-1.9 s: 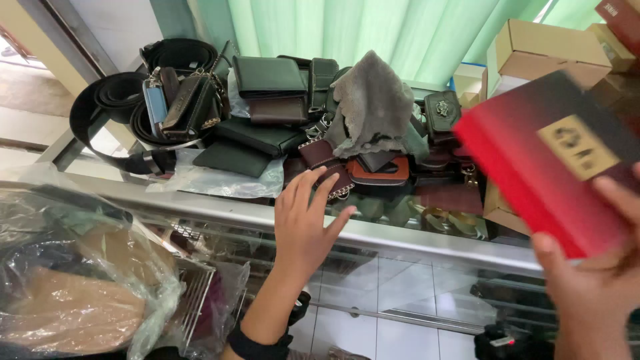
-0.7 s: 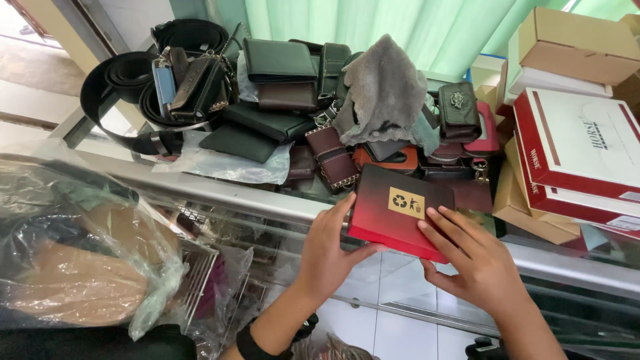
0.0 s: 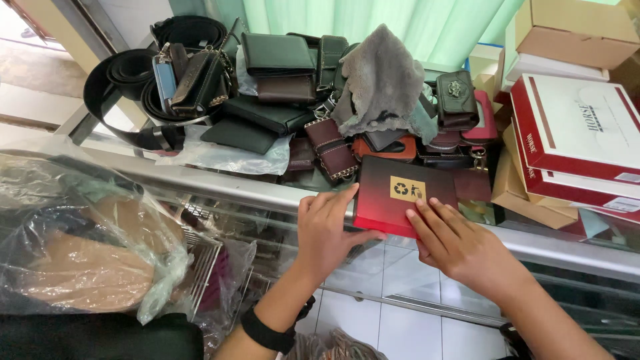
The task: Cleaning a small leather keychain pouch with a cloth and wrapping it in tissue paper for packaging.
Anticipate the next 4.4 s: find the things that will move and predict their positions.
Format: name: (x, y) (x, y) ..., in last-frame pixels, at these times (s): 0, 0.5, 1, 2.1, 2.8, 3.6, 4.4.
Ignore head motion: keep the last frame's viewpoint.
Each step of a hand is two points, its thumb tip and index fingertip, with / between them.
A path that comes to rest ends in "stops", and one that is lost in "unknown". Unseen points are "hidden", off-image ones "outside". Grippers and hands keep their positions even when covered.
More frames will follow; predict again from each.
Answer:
red and black gradient box lid: (404, 196) (408, 198) (405, 197) (405, 215) (409, 215) (408, 213) (423, 184)
black box base with tissue paper: hidden hidden hidden hidden hidden (371, 246) (404, 218)
left hand: (385, 240)/(354, 186) (386, 235)/(357, 177) (381, 228)/(353, 182) (395, 257)/(330, 176) (389, 253)/(342, 178) (395, 251)/(354, 177) (405, 258)/(368, 172)
right hand: (423, 240)/(414, 209) (424, 240)/(415, 206) (419, 241)/(408, 209) (410, 259)/(408, 226) (406, 258)/(401, 221) (395, 257)/(383, 217) (448, 221)/(456, 184)

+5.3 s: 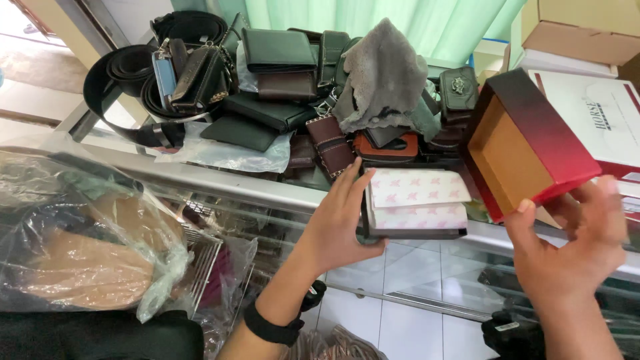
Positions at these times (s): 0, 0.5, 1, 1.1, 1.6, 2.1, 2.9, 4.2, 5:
red and black gradient box lid: (526, 143) (477, 130) (421, 125) (456, 95) (468, 68) (467, 74) stops
gray cleaning cloth: (384, 80) (384, 80) (384, 80) (384, 80) (384, 80) (376, 68) (410, 88) (446, 262) (411, 293)
brown stitched leather keychain pouch: (331, 145) (331, 145) (331, 145) (331, 145) (331, 145) (331, 145) (329, 142) (380, 327) (346, 231)
left hand: (386, 242)/(371, 169) (398, 229)/(369, 151) (341, 157)/(337, 113) (353, 160)/(344, 123) (350, 184)/(347, 168) (348, 180)/(346, 162) (354, 156)/(325, 146) (357, 333)/(385, 293) (350, 244)/(358, 214)
right hand: (523, 207)/(600, 178) (508, 184)/(570, 164) (452, 190)/(476, 175) (453, 170)/(482, 162) (430, 96)/(454, 100) (402, 100)/(418, 65) (469, 74)/(471, 61) (465, 235)/(435, 220) (428, 267)/(422, 249)

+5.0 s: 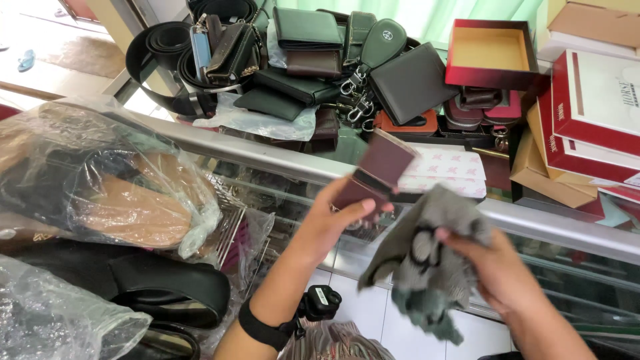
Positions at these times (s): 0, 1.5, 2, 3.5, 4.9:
gray cleaning cloth: (428, 252) (405, 165) (412, 165) (397, 190) (395, 190)
brown stitched leather keychain pouch: (373, 180) (374, 146) (381, 149) (369, 170) (380, 167)
left hand: (371, 204)/(379, 179) (347, 178)/(363, 155) (352, 180)/(370, 157) (353, 170)/(379, 142) (369, 178)/(391, 156)
right hand: (444, 235)/(438, 220) (391, 248)/(370, 184) (396, 244)/(378, 183) (403, 256)/(374, 196) (405, 227)/(388, 173)

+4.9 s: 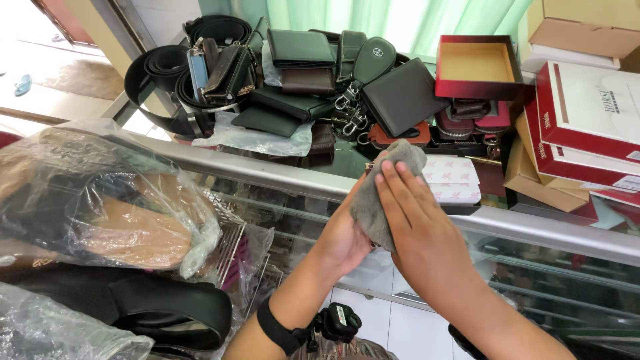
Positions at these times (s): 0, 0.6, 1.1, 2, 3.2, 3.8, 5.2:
gray cleaning cloth: (384, 190) (449, 238) (413, 189) (398, 194) (386, 215) (381, 215) (443, 178)
brown stitched leather keychain pouch: (370, 170) (378, 202) (381, 174) (379, 167) (366, 182) (363, 181) (374, 189)
left hand: (364, 183)/(384, 162) (362, 183)/(390, 179) (377, 200)/(398, 172) (362, 175)/(377, 146) (354, 180)/(390, 188) (353, 185)/(380, 191) (339, 149)/(395, 138)
right hand: (400, 229)/(382, 178) (469, 255)/(469, 208) (405, 244)/(386, 196) (407, 259)/(378, 208) (397, 272)/(385, 214) (404, 252)/(387, 202) (457, 209)/(451, 144)

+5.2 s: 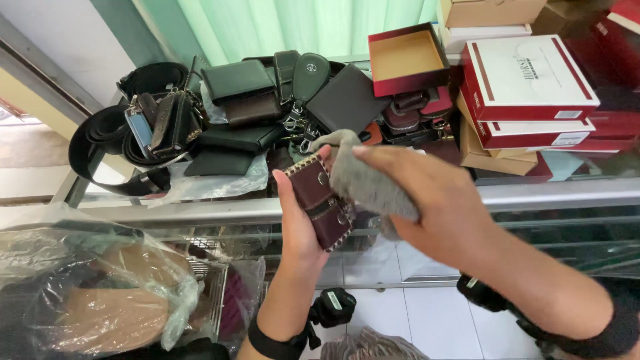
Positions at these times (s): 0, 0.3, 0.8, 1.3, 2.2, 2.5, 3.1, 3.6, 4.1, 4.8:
gray cleaning cloth: (368, 182) (391, 145) (403, 124) (412, 125) (418, 123) (417, 122) (421, 122) (419, 119) (394, 146) (365, 189)
brown stitched leather keychain pouch: (320, 202) (292, 193) (301, 186) (300, 185) (295, 193) (296, 193) (296, 191) (296, 191) (317, 200) (318, 179)
left hand: (274, 172)/(329, 147) (251, 162)/(291, 140) (252, 162)/(295, 135) (267, 160)/(293, 138) (266, 164)/(293, 146) (268, 165)/(293, 146) (273, 164)/(293, 147) (274, 165)/(292, 147) (287, 169)/(320, 153) (295, 179)/(342, 157)
right hand: (391, 208)/(362, 149) (405, 156)/(382, 110) (424, 135)/(413, 86) (421, 146)/(405, 94) (429, 138)/(416, 99) (429, 139)/(413, 95) (430, 139)/(416, 98) (431, 142)/(413, 94) (398, 164)/(394, 114) (362, 222)/(336, 183)

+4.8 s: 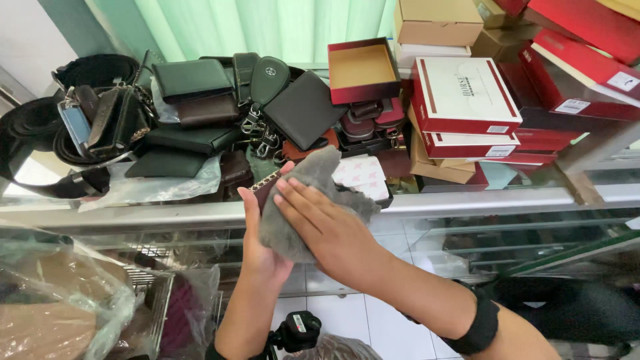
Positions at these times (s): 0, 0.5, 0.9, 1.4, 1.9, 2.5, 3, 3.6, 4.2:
gray cleaning cloth: (308, 200) (300, 213) (292, 250) (279, 257) (266, 246) (284, 231) (272, 245) (276, 222) (284, 248)
brown stitched leather keychain pouch: (264, 189) (253, 199) (259, 217) (245, 226) (248, 211) (275, 235) (252, 214) (265, 189) (256, 210)
left hand: (238, 189)/(290, 167) (212, 191)/(268, 160) (218, 200)/(272, 177) (231, 208)/(258, 220) (220, 215)/(261, 196) (245, 210)/(277, 194) (256, 218)/(254, 187) (241, 200)/(290, 186) (243, 200)/(271, 214)
right hand: (306, 232)/(278, 194) (299, 261)/(274, 229) (322, 302)/(274, 259) (292, 305)/(260, 255) (283, 279)/(253, 246) (311, 257)/(277, 212) (300, 285)/(266, 237) (296, 257)/(262, 216) (297, 286)/(265, 233)

